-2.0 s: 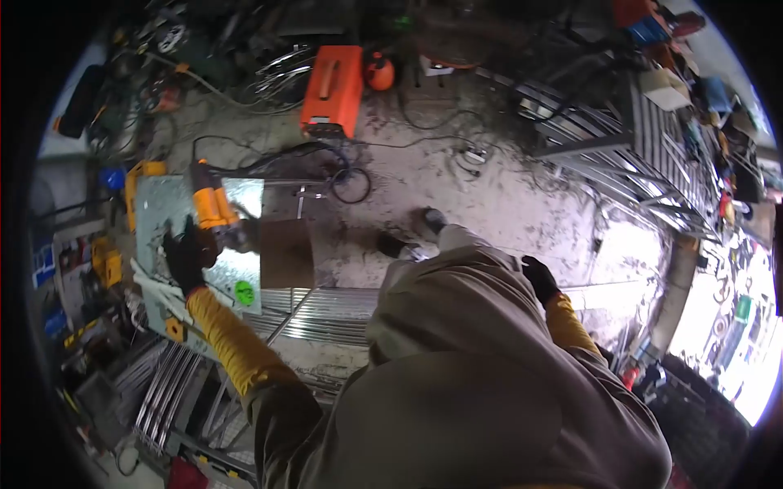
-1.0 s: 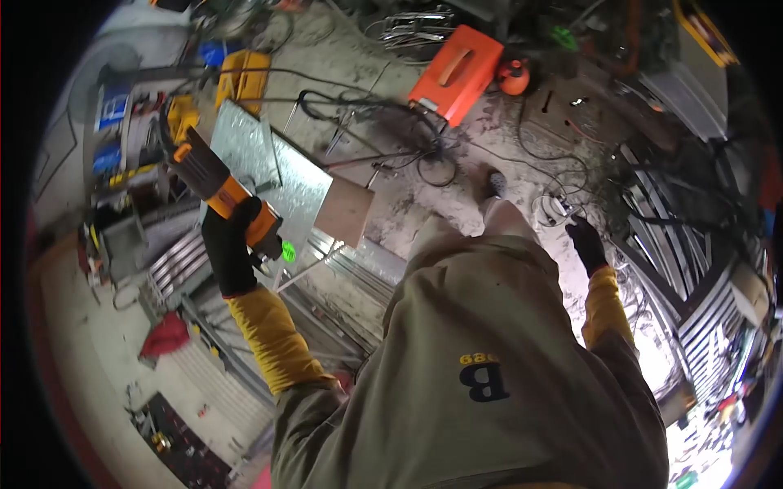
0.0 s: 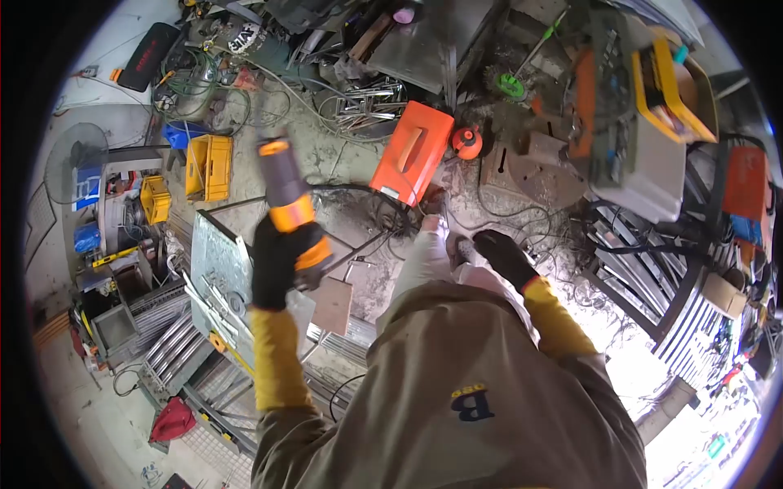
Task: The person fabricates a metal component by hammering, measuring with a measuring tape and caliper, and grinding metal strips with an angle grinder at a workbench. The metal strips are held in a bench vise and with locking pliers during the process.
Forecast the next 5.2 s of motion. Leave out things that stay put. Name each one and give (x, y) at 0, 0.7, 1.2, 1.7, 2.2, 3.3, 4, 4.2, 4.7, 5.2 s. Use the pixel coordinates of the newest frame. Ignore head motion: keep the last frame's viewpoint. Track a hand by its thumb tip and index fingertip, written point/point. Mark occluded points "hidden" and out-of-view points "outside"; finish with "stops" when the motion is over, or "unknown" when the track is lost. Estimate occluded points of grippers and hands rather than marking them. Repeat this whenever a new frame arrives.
orange angle grinder: (291, 210) (375, 135) (399, 105) (426, 58) stops
left hand: (315, 229)/(307, 220) (378, 132)/(388, 124) (410, 105)/(405, 106) (429, 61)/(422, 59) (409, 183)/(401, 179) (405, 325)/(406, 321) (406, 331)/(409, 325) (394, 338)/(396, 330) (396, 416)/(396, 412) (379, 440)/(382, 438)
right hand: (479, 246)/(476, 246) (389, 167)/(400, 163) (410, 158)/(422, 130) (508, 315)/(526, 305) (526, 318)/(539, 309) (549, 355)/(551, 349) (564, 357)/(584, 360) (554, 350)/(552, 342) (486, 313)/(487, 315) (329, 350)/(332, 342)

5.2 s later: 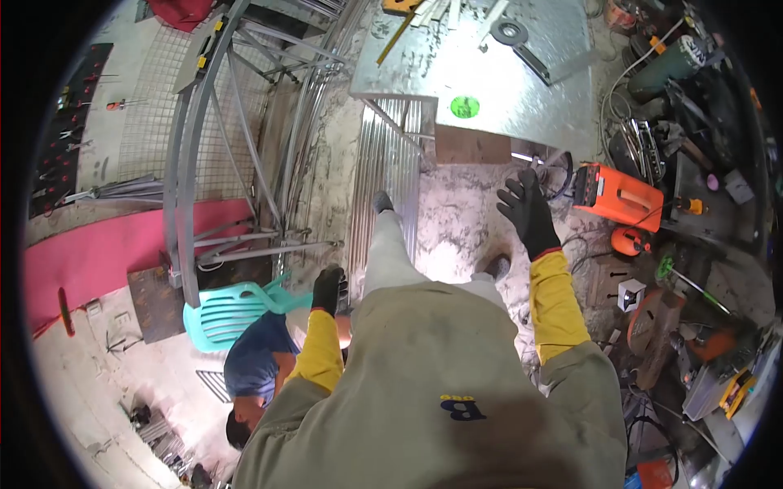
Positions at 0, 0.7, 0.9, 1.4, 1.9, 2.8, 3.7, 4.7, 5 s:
small metal piece: hidden hidden hidden hidden hidden (331, 139) hidden outside outside
left hand: (338, 269)/(340, 271) (268, 173)/(270, 176) (254, 134)/(256, 138) (266, 46)/(268, 51) (304, 14)/(307, 17) (311, 139)/(321, 146) (520, 309)/(518, 307) outside outside
right hand: (535, 179)/(519, 173) (541, 139)/(536, 139) (551, 150)/(544, 149) outside (303, 114)/(313, 123) (306, 222)/(316, 228) (368, 324)/(365, 325) outside outside

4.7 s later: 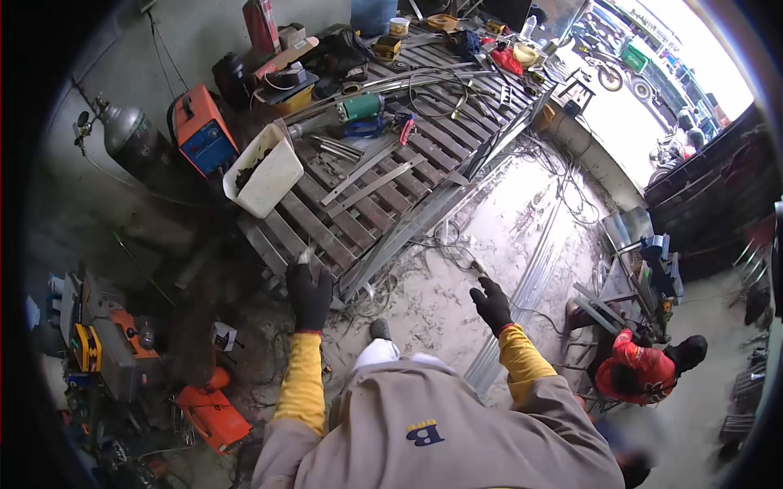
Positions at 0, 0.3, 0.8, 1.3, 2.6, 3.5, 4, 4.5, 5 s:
green straight grinder with buffing wheel: (355, 110) (355, 110) (355, 110) (355, 110) (355, 110) (336, 105) (447, 39) (551, 239) outside
black power cord with plug: (438, 95) (438, 95) (438, 95) (436, 97) (397, 296) (416, 346) (407, 388) (357, 446) (330, 453)
small metal piece: (305, 258) (321, 214) (329, 205) (325, 204) (373, 323) hidden hidden hidden hidden
left hand: (326, 268)/(312, 250) (340, 220)/(323, 206) (342, 210)/(331, 199) (338, 211)/(325, 197) (390, 325)/(384, 318) (433, 368)/(428, 370) (400, 411)/(401, 408) outside/(352, 485) (318, 488)/(307, 478)
right hand: (473, 291)/(482, 278) (478, 232)/(485, 223) (454, 79)/(463, 69) (463, 64)/(462, 60) (382, 174)/(364, 157) (305, 123)/(301, 113) outside (546, 319)/(479, 294) unknown

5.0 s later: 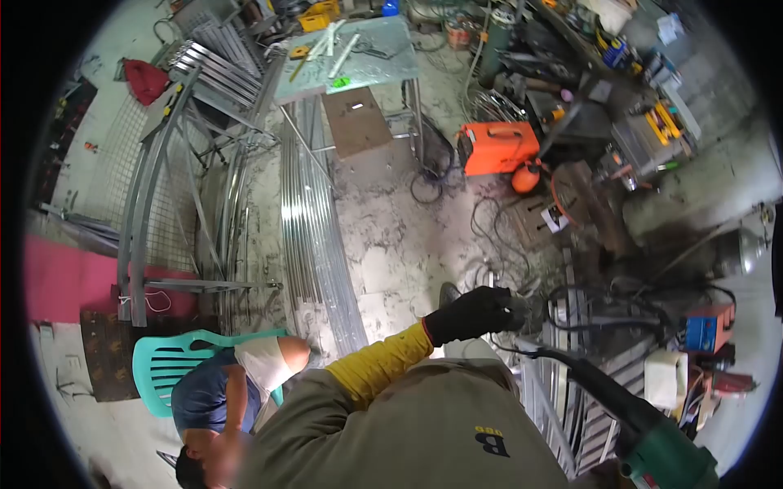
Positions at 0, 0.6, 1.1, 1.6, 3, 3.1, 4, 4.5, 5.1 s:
green straight grinder with buffing wheel: (667, 458) (500, 80) (378, 38) (379, 45) (374, 50) stops
black power cord with plug: (514, 342) (442, 178) (362, 93) (362, 83) (347, 156) (352, 154) (448, 174) (527, 270) (517, 291)
left hand: (512, 320)/(519, 309) (451, 179)/(441, 169) (361, 82)/(366, 94) (363, 71)/(374, 79) (331, 145)/(333, 150) (336, 146)/(338, 148) (439, 155)/(441, 157) (487, 260)/(483, 255) (420, 165)/(412, 164)

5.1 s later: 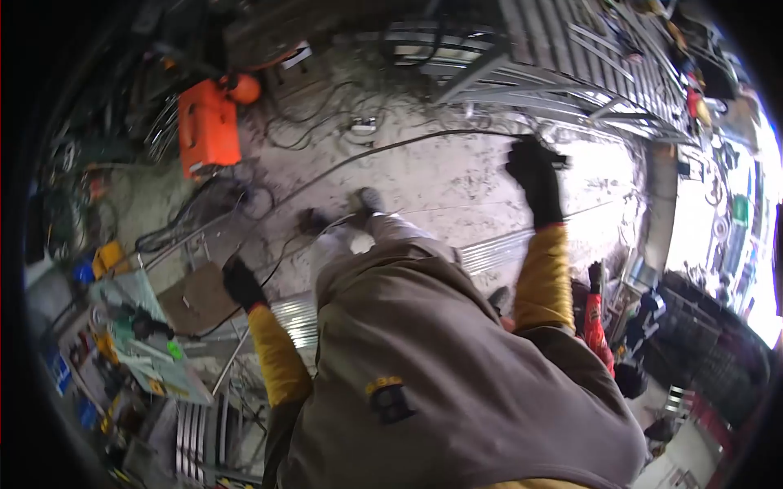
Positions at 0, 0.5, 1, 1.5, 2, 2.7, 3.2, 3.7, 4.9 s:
black power cord with plug: (391, 147) (339, 215) (293, 205) (226, 217) (235, 203) (245, 195) (235, 216) (223, 223) (219, 214)
small metal piece: hidden (316, 228) (276, 223) (218, 242) (225, 228) (235, 220) (229, 240) (220, 246) (215, 240)
left hand: (237, 258)/(238, 264) (338, 232)/(330, 208) (293, 216)/(293, 210) (232, 229)/(230, 217) (239, 215)/(236, 202) (251, 208)/(248, 197) (242, 227)/(243, 219) (230, 231)/(230, 224) (225, 225)/(227, 223)
right hand: (530, 146)/(518, 140) (340, 216)/(339, 236) (418, 176)/(406, 180) (474, 182)/(463, 184) (465, 208)/(459, 212) (465, 227)/(459, 230) (461, 226)/(456, 230) (460, 218)/(456, 222) (458, 216)/(454, 219)

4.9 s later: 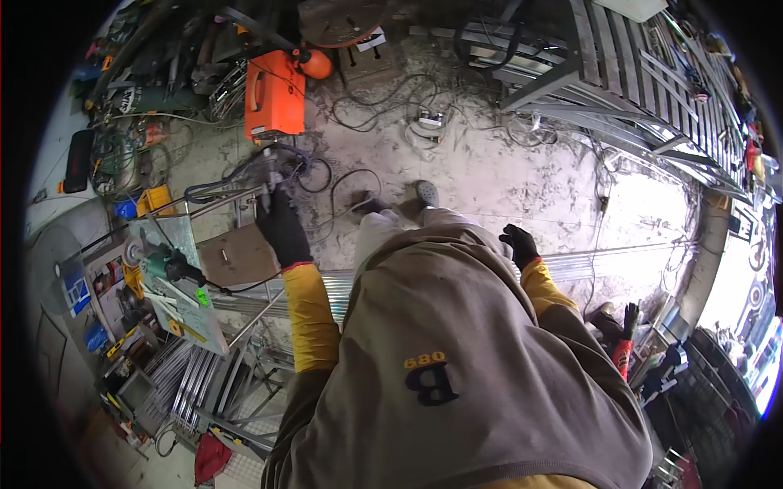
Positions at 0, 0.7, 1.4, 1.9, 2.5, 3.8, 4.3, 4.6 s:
black power cord with plug: (274, 177) (305, 181) (333, 160) (273, 156) (280, 126) (406, 77) (420, 83) (436, 94)
small metal piece: (266, 200) (293, 199) (316, 175) (258, 175) (264, 142) hidden hidden hidden
left hand: (278, 189)/(281, 187) (305, 193)/(302, 185) (336, 170)/(332, 159) (277, 160)/(278, 156) (275, 137)/(274, 131) (397, 80)/(395, 79) (417, 88)/(417, 87) (431, 100)/(429, 98)
right hand: (508, 225)/(504, 227) (505, 226)/(500, 229) (562, 235)/(588, 246) (522, 214)/(521, 226) (510, 183)/(512, 184) (435, 112)/(426, 120) (437, 105)/(430, 104) (437, 104)/(426, 101)

